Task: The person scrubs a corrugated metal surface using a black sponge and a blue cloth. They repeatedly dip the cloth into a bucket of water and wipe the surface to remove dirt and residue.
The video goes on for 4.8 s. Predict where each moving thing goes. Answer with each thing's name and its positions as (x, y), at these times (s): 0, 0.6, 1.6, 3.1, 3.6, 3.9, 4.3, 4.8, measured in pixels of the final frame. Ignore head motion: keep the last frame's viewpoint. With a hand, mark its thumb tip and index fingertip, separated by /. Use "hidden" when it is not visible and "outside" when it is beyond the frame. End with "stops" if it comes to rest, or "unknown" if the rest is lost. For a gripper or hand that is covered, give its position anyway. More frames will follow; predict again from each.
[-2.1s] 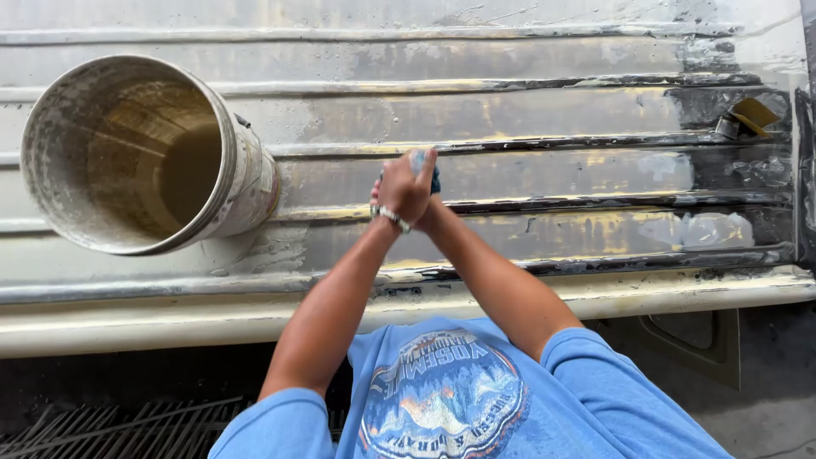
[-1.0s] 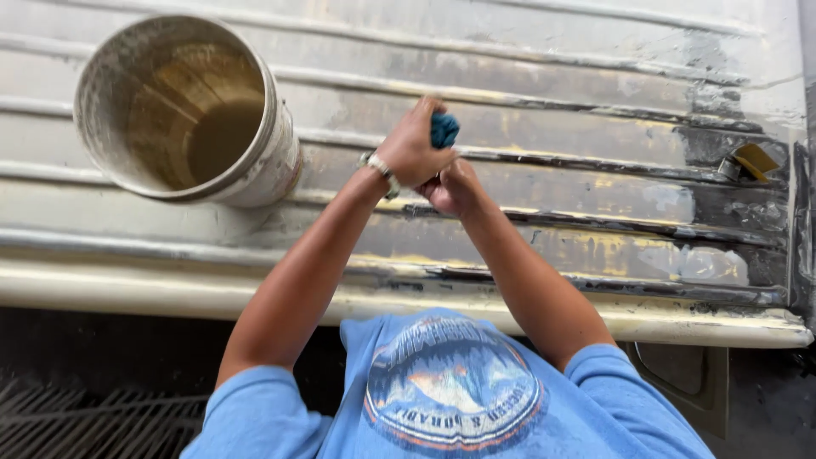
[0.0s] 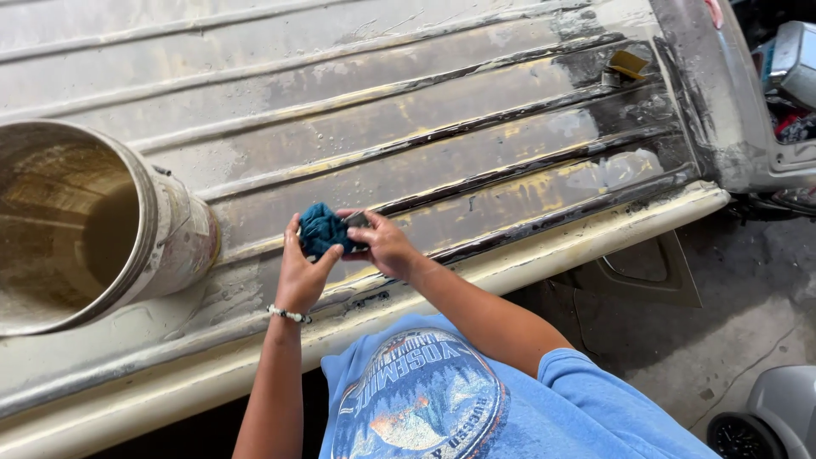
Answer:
blue cloth: (323, 229) (263, 233) hidden hidden (193, 208) (250, 174) (273, 177) (294, 46)
black sanding sponge: (357, 223) (304, 227) (143, 221) (136, 212) (216, 162) (260, 136) (295, 127) hidden
left hand: (334, 249)/(303, 215) (280, 246)/(238, 209) (171, 200)/(155, 195) (178, 211)/(173, 208) (165, 147)/(169, 160) (232, 164)/(218, 143) (266, 157)/(266, 151) (312, 34)/(302, 50)
right hand: (351, 229)/(340, 214) (295, 240)/(277, 222) (158, 212)/(135, 205) (146, 214)/(121, 196) (204, 147)/(192, 146) (263, 141)/(248, 126) (286, 130)/(277, 112) (251, 82)/(239, 96)

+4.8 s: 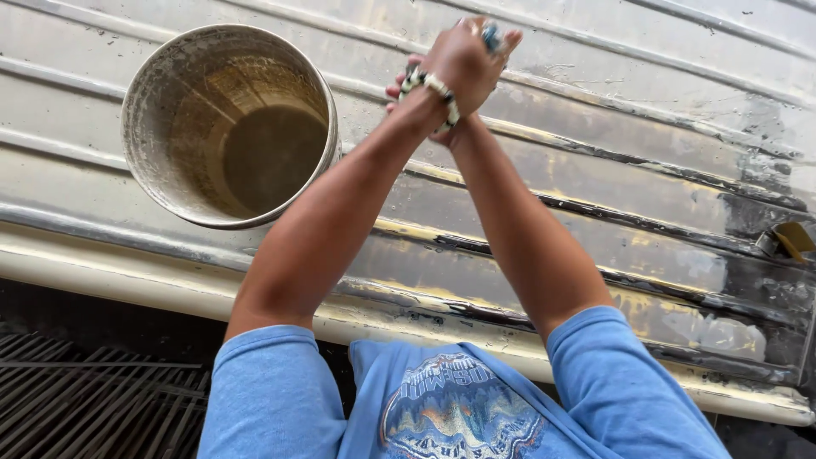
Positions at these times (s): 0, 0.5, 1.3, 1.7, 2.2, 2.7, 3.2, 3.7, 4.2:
blue cloth: (491, 38) (510, 36) (292, 192) (282, 177) (262, 147) (218, 81) (277, 117) (458, 81) (429, 162)
black sanding sponge: hidden hidden (396, 95) (242, 75) (246, 77) (279, 66) (316, 63) hidden hidden
left hand: (517, 36)/(494, 45) (515, 31)/(498, 33) (287, 183)/(280, 176) (298, 183)/(293, 179) (292, 186)/(290, 183) (230, 104)/(232, 59) (265, 89)/(265, 84) (478, 57)/(459, 87) (436, 136)/(432, 139)
right hand: (432, 54)/(411, 61) (470, 47)/(453, 51) (396, 131)/(391, 111) (269, 148)/(240, 121) (272, 146)/(247, 117) (269, 93)/(269, 74) (310, 96)/(302, 74) (425, 113)/(420, 104) (428, 132)/(421, 126)

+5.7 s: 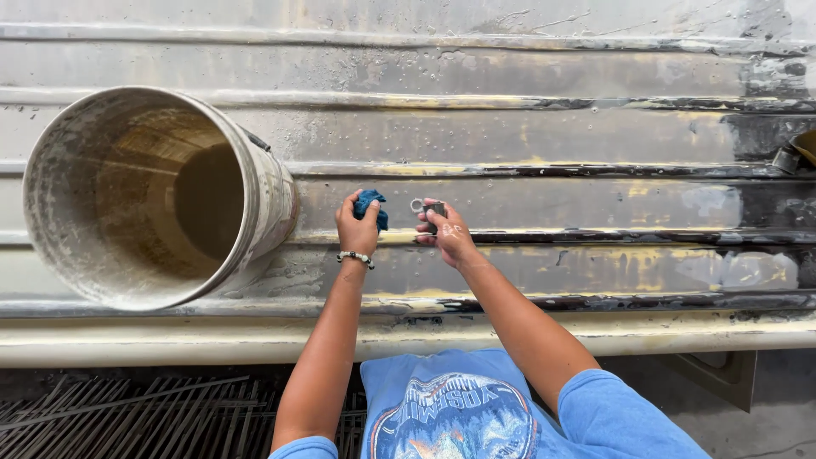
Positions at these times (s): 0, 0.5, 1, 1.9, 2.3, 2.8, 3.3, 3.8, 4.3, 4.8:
blue cloth: (371, 208) (403, 166) (401, 178) stops
black sanding sponge: (435, 215) (456, 183) (436, 158) (472, 137) stops
left hand: (375, 201)/(363, 192) (401, 173)/(375, 152) (411, 191)/(387, 161) (414, 197)/(385, 164) (415, 198)/(387, 165) (415, 199)/(387, 168) (416, 199)/(389, 168) (416, 198)/(388, 166) stops
right hand: (429, 212)/(425, 202) (448, 179)/(449, 171) (425, 161)/(431, 135) (417, 176)/(422, 156) (464, 172)/(469, 156) (480, 173)/(491, 157) (528, 172)/(539, 158) (473, 183)/(499, 159) (486, 194)/(501, 170) (488, 191)/(507, 168)

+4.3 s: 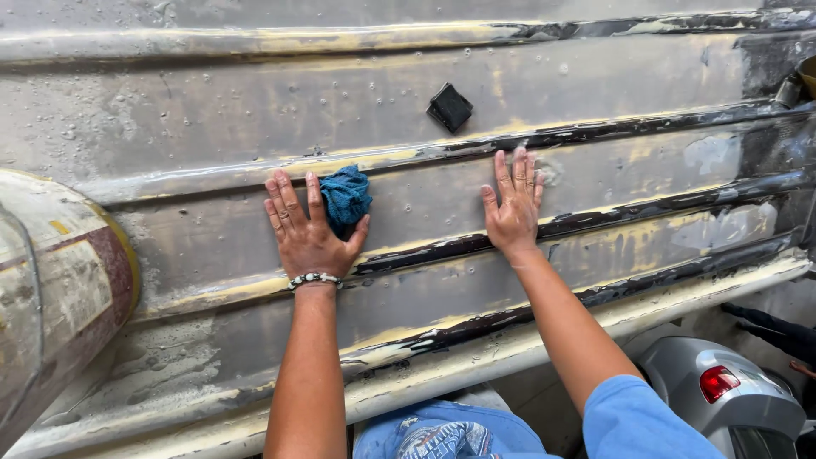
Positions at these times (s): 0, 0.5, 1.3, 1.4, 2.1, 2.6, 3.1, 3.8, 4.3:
blue cloth: (344, 198) (344, 198) (344, 198) (344, 198) (381, 225) (372, 231) stops
black sanding sponge: (449, 107) (449, 107) (449, 107) (449, 107) (449, 107) (449, 107) (448, 94) (416, 159) (395, 161)
left hand: (366, 217)/(308, 172) (364, 216)/(301, 172) (402, 193)/(372, 152) (412, 202)/(389, 158) (346, 209)/(301, 185) (343, 217)/(311, 191) stops
right hand: (469, 194)/(488, 154) (472, 190)/(498, 152) (468, 185)/(493, 145) (467, 185)/(494, 146) (442, 207)/(424, 186) (385, 184)/(359, 163) (435, 113)/(446, 81) (405, 172)/(401, 168) (383, 170)/(379, 168)

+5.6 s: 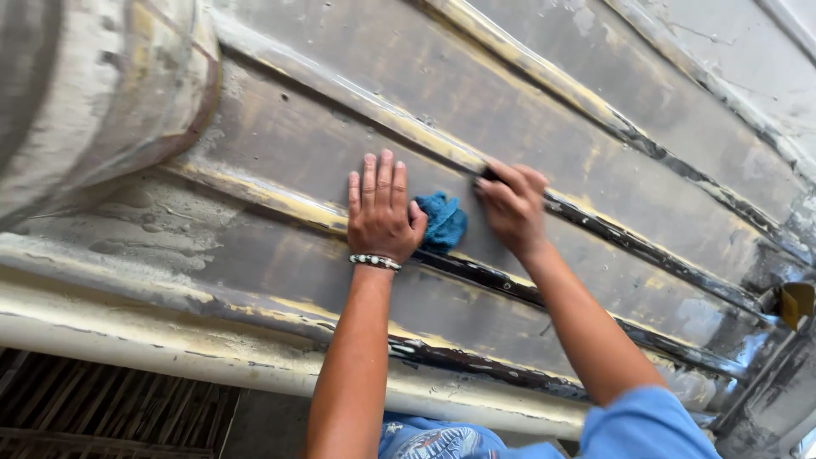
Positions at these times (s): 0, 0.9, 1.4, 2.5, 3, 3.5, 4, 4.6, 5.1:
blue cloth: (441, 221) (441, 221) (441, 221) (441, 221) (441, 221) (441, 221) (441, 221) (441, 221) (574, 293)
black sanding sponge: (491, 180) (359, 90) (458, 155) (460, 167) (545, 233) (561, 228) (502, 224) (540, 248) (550, 246)
left hand: (413, 202)/(400, 158) (415, 199)/(403, 179) (414, 204)/(412, 164) (416, 209)/(410, 168) (426, 210)/(413, 173) (429, 207)/(416, 174) (424, 207)/(414, 172) (457, 233)/(433, 182) (570, 304)/(595, 275)
right hand: (475, 192)/(477, 187) (369, 117)/(371, 107) (451, 176)/(451, 169) (453, 181)/(458, 177) (530, 236)/(536, 234) (538, 237)/(543, 234) (485, 234)/(494, 228) (514, 246)/(541, 232) (524, 241)/(545, 226)

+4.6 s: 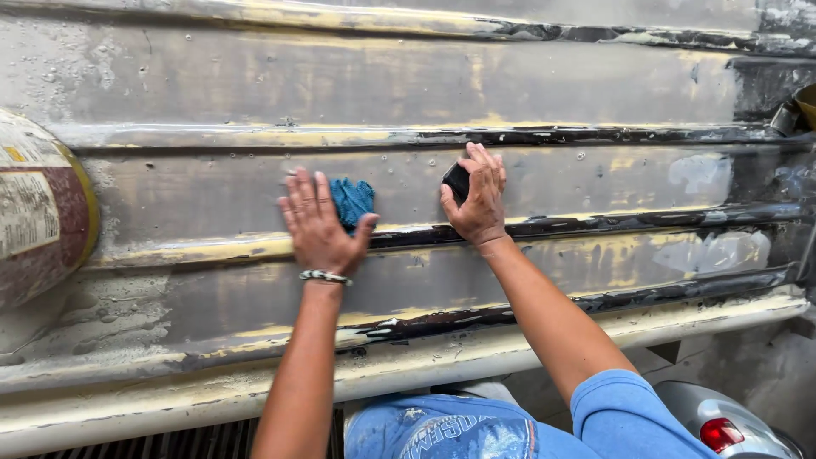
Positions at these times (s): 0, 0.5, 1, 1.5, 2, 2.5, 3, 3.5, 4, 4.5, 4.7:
blue cloth: (351, 201) (516, 206) (456, 215) (445, 214) stops
black sanding sponge: (459, 180) (467, 174) (470, 171) (475, 174) (479, 171) (481, 169) (479, 168) (481, 169) (483, 168) (492, 177) (492, 163)
left hand: (365, 206)/(320, 171) (510, 221)/(517, 182) (476, 230)/(469, 184) (437, 147)/(422, 102) (478, 145)/(461, 90) (440, 142)/(438, 104) (442, 145)/(438, 104) (446, 145)/(439, 101) (501, 139)/(483, 64) (538, 144)/(526, 69) (484, 157)/(485, 102)
right hand: (445, 187)/(462, 161) (455, 178)/(465, 154) (461, 174)/(472, 150) (463, 179)/(475, 155) (463, 175)/(488, 161) (466, 174)/(487, 159) (464, 175)/(485, 159) (468, 175)/(487, 158) (471, 176)/(489, 158) (474, 178)/(496, 162) (480, 176)/(496, 159)

